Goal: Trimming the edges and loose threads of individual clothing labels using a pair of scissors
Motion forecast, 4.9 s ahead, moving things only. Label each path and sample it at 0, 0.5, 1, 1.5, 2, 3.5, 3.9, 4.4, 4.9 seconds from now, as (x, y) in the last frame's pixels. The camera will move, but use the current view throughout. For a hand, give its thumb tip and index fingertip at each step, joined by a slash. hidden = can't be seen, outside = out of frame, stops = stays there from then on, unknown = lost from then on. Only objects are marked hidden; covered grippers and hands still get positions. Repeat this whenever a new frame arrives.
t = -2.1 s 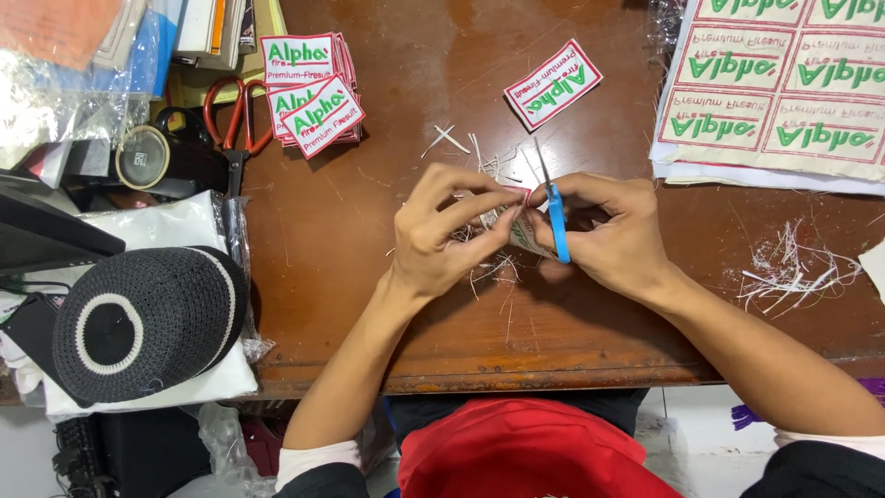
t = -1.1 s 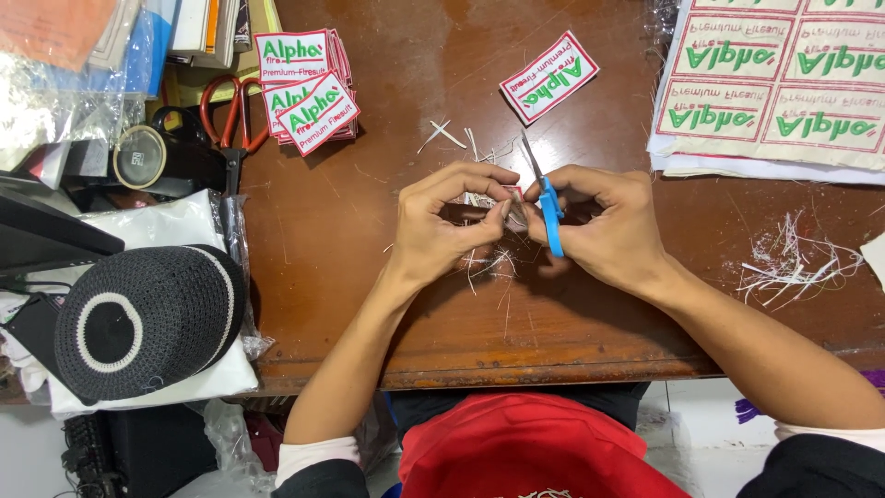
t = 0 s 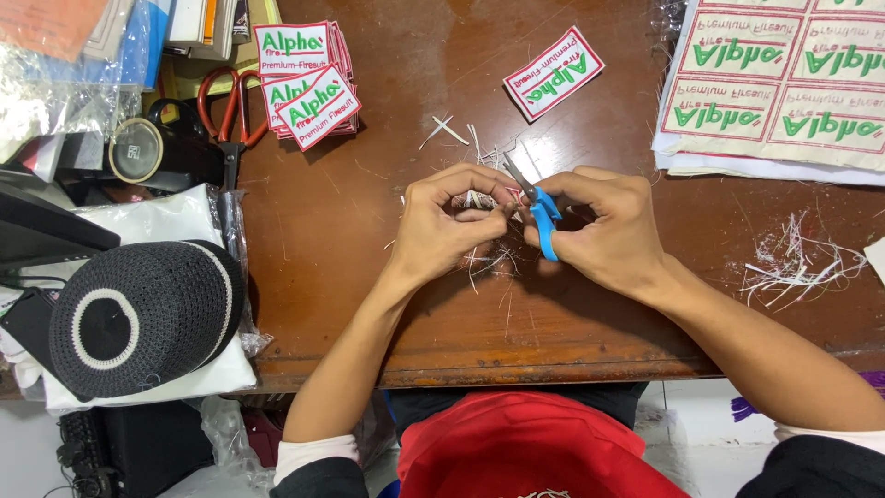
blue-handled scissors: (536, 203) (548, 192) (548, 191) (543, 194) (546, 217) (541, 209) (567, 185) (572, 163) (520, 219)
red-bordered Alpha clothing label: (516, 205) (515, 203) (516, 202) (513, 201) (494, 177) (470, 162) (503, 191) (503, 196) (465, 174)
left hand: (506, 216)/(511, 200) (510, 213)/(511, 199) (514, 212)/(512, 200) (514, 210)/(513, 202) (488, 188)/(485, 179) (465, 175)/(465, 169) (496, 210)/(492, 200) (497, 214)/(473, 160) (459, 171)/(453, 147)
right hand: (517, 220)/(529, 203) (516, 208)/(525, 204) (518, 206)/(524, 201) (512, 212)/(522, 203) (524, 264)/(539, 262) (527, 279)/(542, 253) (522, 202)/(538, 165) (526, 182)/(543, 157) (495, 268)/(505, 264)

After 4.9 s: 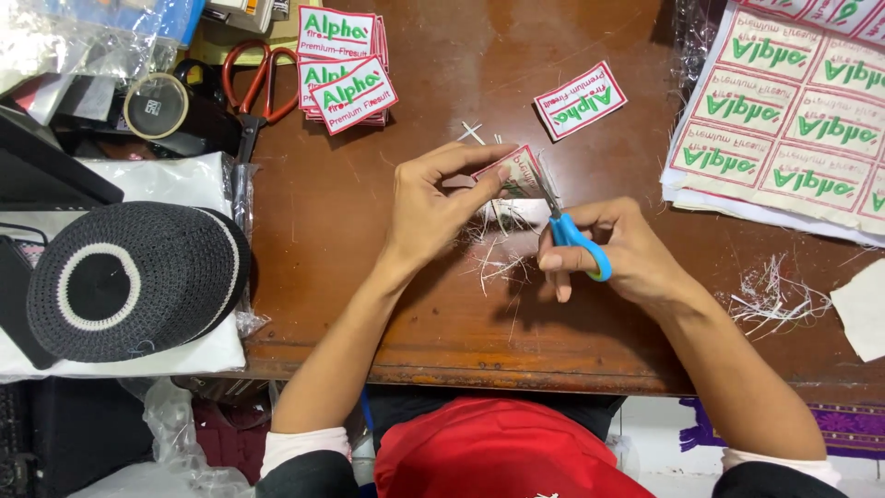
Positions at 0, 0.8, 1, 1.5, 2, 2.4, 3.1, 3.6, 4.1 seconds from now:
blue-handled scissors: (561, 224) (557, 226) (555, 226) (546, 220) (543, 221) (540, 226) (610, 186) (597, 214) (602, 208)
red-bordered Alpha clothing label: (513, 176) (530, 178) (532, 178) (541, 176) (552, 176) (539, 169) (531, 221) (541, 209) (544, 217)
left hand: (507, 172)/(506, 148) (514, 175)/(513, 155) (515, 176)/(515, 156) (519, 172)/(515, 153) (527, 174)/(522, 156) (518, 167)/(511, 151) (531, 193)/(535, 181) (544, 199)/(547, 192) (539, 202)/(539, 191)
right hand: (532, 267)/(540, 265) (541, 265)/(541, 265) (538, 265)/(538, 265) (533, 253)/(519, 253) (519, 259)/(508, 248) (513, 267)/(512, 253) (561, 202)/(580, 184) (553, 206)/(576, 194) (562, 205)/(585, 193)

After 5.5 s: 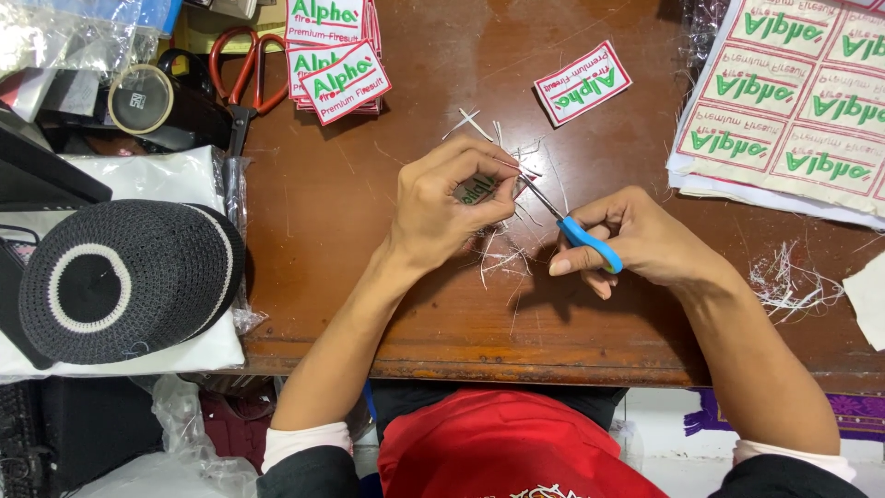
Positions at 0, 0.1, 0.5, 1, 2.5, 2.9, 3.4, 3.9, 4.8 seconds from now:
blue-handled scissors: (568, 225) (568, 226) (567, 227) (598, 178) (582, 201) (605, 192) (596, 194) (598, 190) (558, 226)
red-bordered Alpha clothing label: (484, 183) (484, 183) (481, 182) (531, 216) (514, 204) (542, 220) (559, 223) (561, 222) (517, 203)
left hand: (515, 178)/(514, 182) (514, 176)/(514, 182) (513, 177)/(510, 181) (535, 196)/(537, 187) (528, 191)/(528, 163) (545, 199)/(548, 180) (556, 207)/(563, 202) (558, 202)/(558, 196) (516, 169)/(511, 164)
right hand: (552, 276)/(564, 268) (551, 274)/(563, 268) (554, 280)/(567, 270) (552, 203)/(558, 197) (538, 240)/(545, 224) (562, 204)/(570, 184) (564, 207)/(569, 199) (561, 208)/(565, 203) (537, 269)/(545, 274)

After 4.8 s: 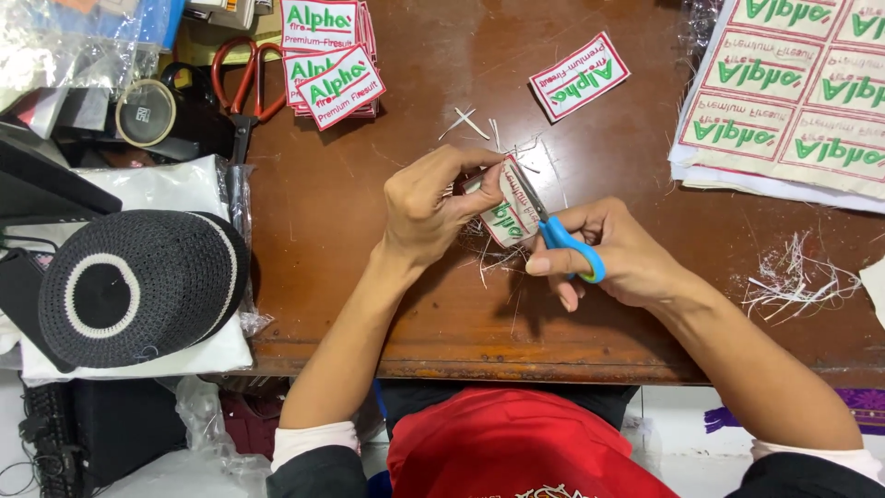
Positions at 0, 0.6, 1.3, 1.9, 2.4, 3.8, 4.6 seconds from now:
blue-handled scissors: (549, 225) (548, 221) (547, 220) (545, 219) (542, 219) (541, 218) (619, 182)
red-bordered Alpha clothing label: (506, 203) (507, 208) (507, 206) (510, 204) (513, 201) (536, 186) (525, 193)
left hand: (504, 169)/(498, 164) (506, 171)/(504, 171) (505, 171)/(501, 173) (507, 169)/(503, 172) (504, 168)/(500, 172) (507, 159)/(510, 154) (495, 150)/(496, 141)
right hand: (529, 269)/(538, 273) (531, 255)/(536, 270) (533, 253)/(533, 271) (531, 248)/(529, 267) (523, 253)/(530, 265) (523, 241)/(524, 259) (568, 183)/(598, 175)

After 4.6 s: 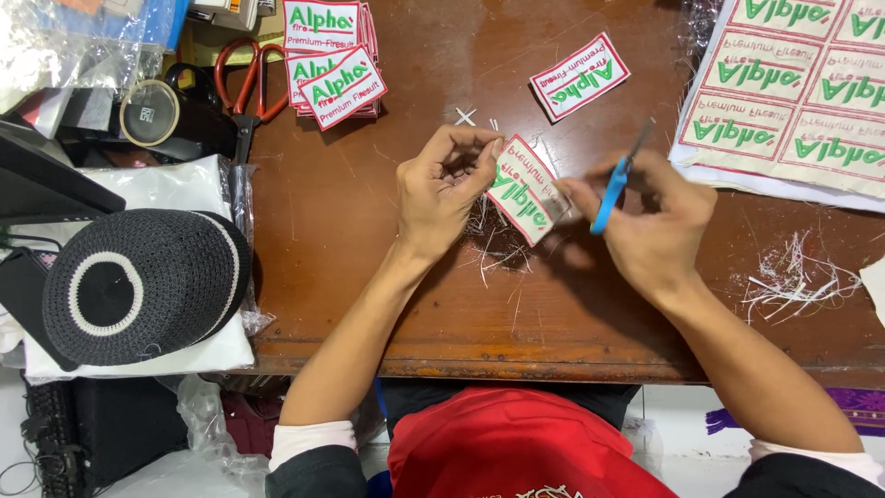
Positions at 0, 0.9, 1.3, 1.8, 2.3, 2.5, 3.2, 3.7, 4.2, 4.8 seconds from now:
blue-handled scissors: (618, 178) (607, 139) (617, 139) (699, 100) (678, 119) (617, 129) (571, 143) (582, 147) (585, 198) (532, 191)
red-bordered Alpha clothing label: (524, 190) (548, 160) (564, 153) (627, 106) (575, 120) (524, 141) (475, 148) (475, 143) (477, 192) (490, 191)
left hand: (495, 147)/(495, 138) (473, 145)/(469, 142) (459, 375)/(453, 392) (425, 319)/(431, 320) (524, 186)/(513, 112) (521, 174)/(511, 95) (479, 154)/(471, 118) (477, 147)/(467, 115) (453, 139)/(531, 180) (488, 156)/(493, 132)
right hand: (567, 180)/(596, 172) (557, 165)/(581, 142) (573, 159)/(595, 136) (636, 112)/(670, 104) (605, 132)/(639, 121) (549, 152)/(577, 138) (529, 175)/(545, 169) (530, 175)/(545, 156) (531, 194)/(545, 173) (507, 227)/(515, 215)

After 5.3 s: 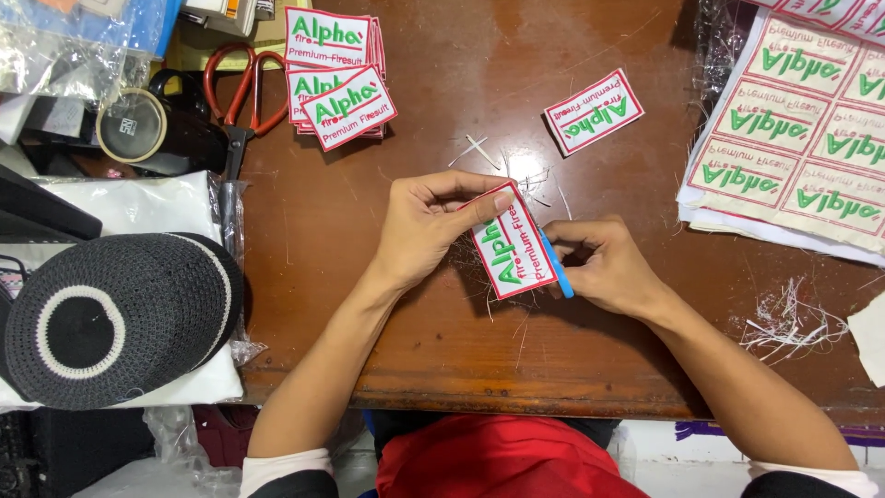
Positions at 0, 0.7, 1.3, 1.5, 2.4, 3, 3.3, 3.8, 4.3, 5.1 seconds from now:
blue-handled scissors: (548, 245) (546, 244) (546, 242) (546, 245) (570, 216) (573, 213) (564, 218) (563, 217) (563, 216) (554, 223)
red-bordered Alpha clothing label: (509, 241) (509, 242) (510, 243) (509, 243) (516, 258) (517, 254) (513, 263) (515, 267) (514, 267) (505, 267)
left hand: (514, 205)/(511, 181) (515, 201)/(509, 180) (516, 204)/(512, 181) (515, 202)/(511, 181) (532, 211)/(537, 196) (510, 184)/(514, 186) (501, 179)/(508, 185) (531, 221)/(529, 203) (515, 197)/(516, 196) (508, 193)/(507, 191)
right hand: (524, 277)/(531, 268) (524, 271)/(533, 267) (525, 270)/(535, 266) (524, 266)/(531, 265) (527, 240)/(540, 229) (528, 238)/(541, 227) (525, 246)/(537, 233) (523, 248)/(535, 235) (523, 250)/(536, 235) (517, 258)/(527, 243)

